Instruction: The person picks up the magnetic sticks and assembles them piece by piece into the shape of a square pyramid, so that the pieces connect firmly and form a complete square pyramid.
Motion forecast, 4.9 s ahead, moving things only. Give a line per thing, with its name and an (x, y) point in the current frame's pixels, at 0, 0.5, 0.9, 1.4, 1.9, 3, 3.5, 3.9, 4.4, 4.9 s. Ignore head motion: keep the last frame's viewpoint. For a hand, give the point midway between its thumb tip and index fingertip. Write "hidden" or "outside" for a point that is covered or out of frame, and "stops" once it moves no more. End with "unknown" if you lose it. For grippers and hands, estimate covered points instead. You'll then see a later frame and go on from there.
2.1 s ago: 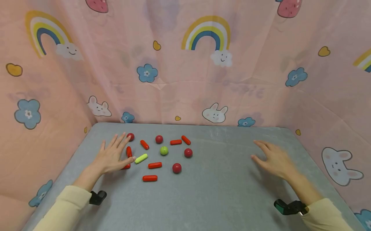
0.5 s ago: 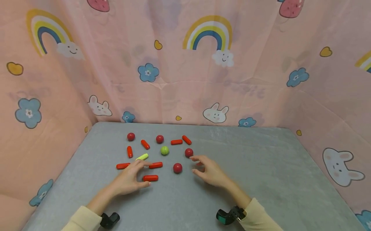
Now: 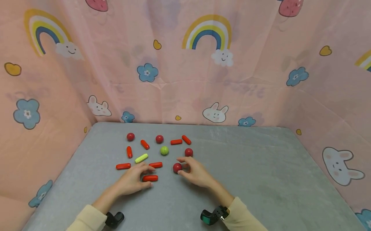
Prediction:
red magnetic stick: (150, 178) (150, 178) (151, 178) (160, 176) (174, 172) (191, 169) stops
red magnetic ball: (177, 168) (178, 168) (178, 168) (184, 168) (194, 170) (202, 168) stops
left hand: (160, 176) (160, 177) (161, 177) (169, 174) (183, 171) (199, 168) (200, 167) (201, 167) (191, 163) (173, 161)
right hand: (183, 165) (181, 166) (182, 166) (188, 167) (197, 169) (206, 168) stops

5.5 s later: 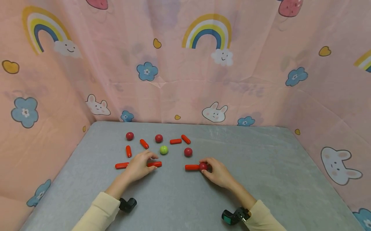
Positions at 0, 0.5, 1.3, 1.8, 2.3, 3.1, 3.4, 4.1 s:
green magnetic ball: (164, 150) (164, 150) (164, 150) (164, 151) (167, 155) (177, 165) (178, 166) (181, 169)
left hand: (163, 163) (165, 156) (172, 148) (172, 150) (174, 155) (185, 165) (186, 166) (189, 168)

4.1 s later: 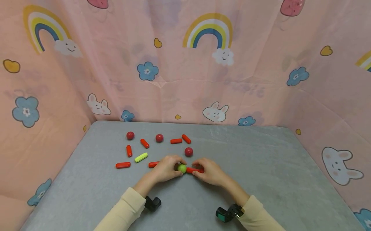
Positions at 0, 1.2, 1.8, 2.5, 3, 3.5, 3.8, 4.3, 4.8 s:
red magnetic stick: (193, 171) (201, 170) (207, 171) (208, 173) (206, 174) (204, 175) stops
red magnetic ball: hidden hidden (213, 183) (211, 185) (209, 186) (207, 187) (206, 187) stops
green magnetic ball: (182, 169) (194, 163) (202, 161) (205, 162) (204, 163) (202, 164) stops
red magnetic stick: (154, 164) (154, 164) (154, 164) (156, 164) (163, 164) (177, 165) (183, 165) (190, 165) (191, 165)
left hand: (190, 168) (180, 161) (167, 161) (163, 163) (171, 163) (184, 164) (191, 164) (196, 164) (197, 163)
right hand: (198, 168) (205, 169) (210, 168) (212, 170) (211, 170) (209, 172) stops

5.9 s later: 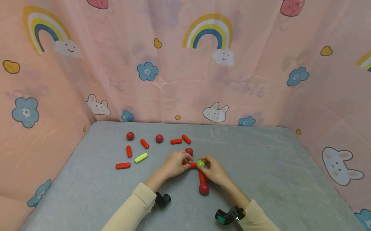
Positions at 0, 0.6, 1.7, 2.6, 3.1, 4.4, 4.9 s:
red magnetic ball: (204, 189) (204, 189) (204, 188) (205, 183) (205, 183) (188, 177) (187, 177)
red magnetic stick: (190, 166) (189, 166) (190, 164) (191, 161) (192, 160) (199, 158) (198, 159)
red magnetic ball: (189, 151) (189, 152) (184, 155) (180, 159) (181, 159) (192, 151) (192, 152)
left hand: (196, 162) (196, 151) (192, 153) (188, 158) (189, 158) (199, 177) (198, 177)

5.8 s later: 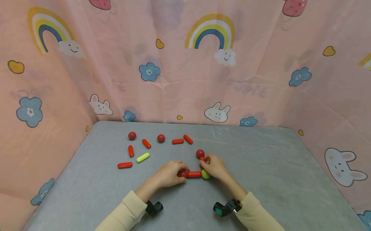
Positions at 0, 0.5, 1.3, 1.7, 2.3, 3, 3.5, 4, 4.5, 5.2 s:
red magnetic stick: (188, 139) (188, 139) (188, 139) (188, 139) (188, 139) (189, 142) (192, 141) (193, 141) (193, 148) (196, 155)
left hand: (193, 175) (196, 176) (195, 157) (194, 144) (196, 140) (197, 143) (201, 143) (201, 143) (202, 149) (203, 156)

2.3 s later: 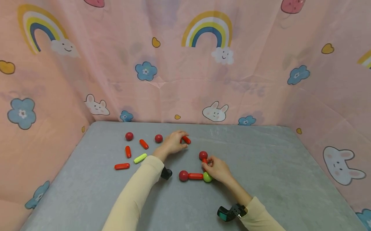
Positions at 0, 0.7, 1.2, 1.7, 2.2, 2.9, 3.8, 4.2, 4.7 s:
red magnetic stick: (186, 139) (187, 142) (190, 141) (191, 141) (191, 148) (194, 155) stops
left hand: (194, 140) (195, 143) (199, 143) (200, 143) (200, 149) (202, 156) (201, 155) (194, 149) (176, 135)
right hand: (210, 163) (210, 163) (210, 164) (210, 164) (210, 163) (209, 164) (207, 154) stops

